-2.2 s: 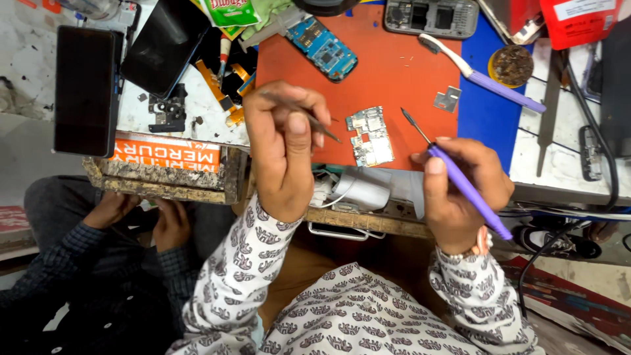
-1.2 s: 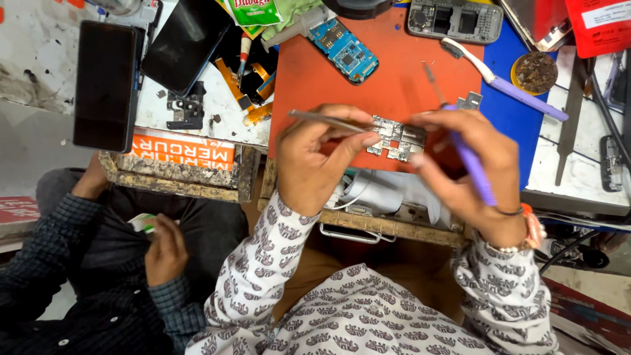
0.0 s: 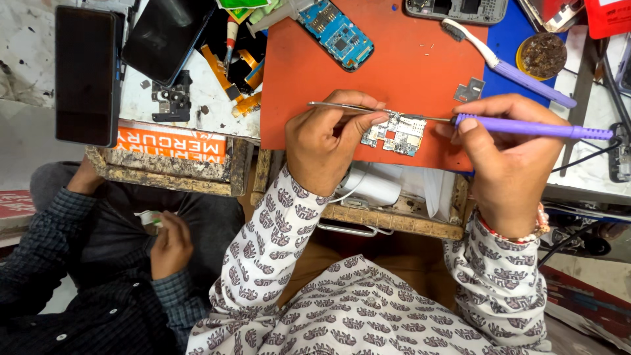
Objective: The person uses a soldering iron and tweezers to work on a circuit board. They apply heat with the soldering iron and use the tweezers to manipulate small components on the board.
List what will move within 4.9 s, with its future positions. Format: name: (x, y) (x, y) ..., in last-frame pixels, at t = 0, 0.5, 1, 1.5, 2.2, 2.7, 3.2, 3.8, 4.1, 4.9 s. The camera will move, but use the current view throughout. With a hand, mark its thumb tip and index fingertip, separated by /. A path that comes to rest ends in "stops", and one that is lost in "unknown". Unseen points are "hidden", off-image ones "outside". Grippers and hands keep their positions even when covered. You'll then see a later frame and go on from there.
purple soldering iron: (503, 125) (495, 124) stops
right hand: (466, 116)/(462, 118) (456, 116)/(455, 118) (452, 117)/(450, 119) (450, 115)/(450, 115) (450, 115)/(448, 120) (450, 116)/(448, 121) (452, 117)/(450, 117) (452, 118)/(450, 122) (453, 116)/(449, 122) (455, 120)/(454, 122)

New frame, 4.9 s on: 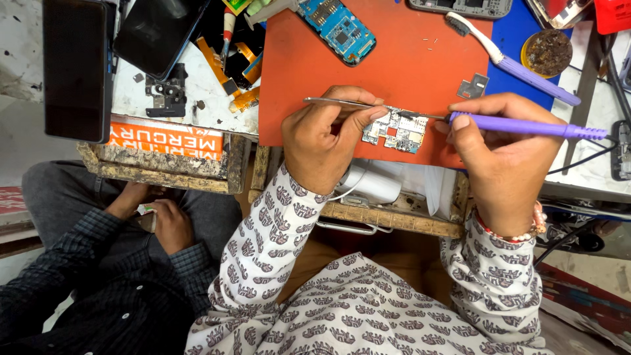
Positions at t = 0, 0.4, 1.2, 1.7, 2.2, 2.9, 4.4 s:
purple soldering iron: (500, 124) (509, 124) (519, 125) (496, 124) stops
metal tweezers: (346, 103) (306, 97) (342, 70) (348, 76) (354, 80) (350, 80) (348, 78)
left hand: (380, 107)/(369, 104) (356, 103)/(345, 89) (376, 84)/(364, 69) (382, 86)/(372, 70) (385, 89)/(374, 83) (381, 90)/(371, 79) (381, 87)/(370, 79)
right hand: (461, 116)/(460, 118) (469, 112)/(468, 109) (480, 110)/(477, 108) (458, 110)/(460, 98) (452, 112)/(456, 102) (454, 110)/(457, 100) (458, 112)/(460, 102)

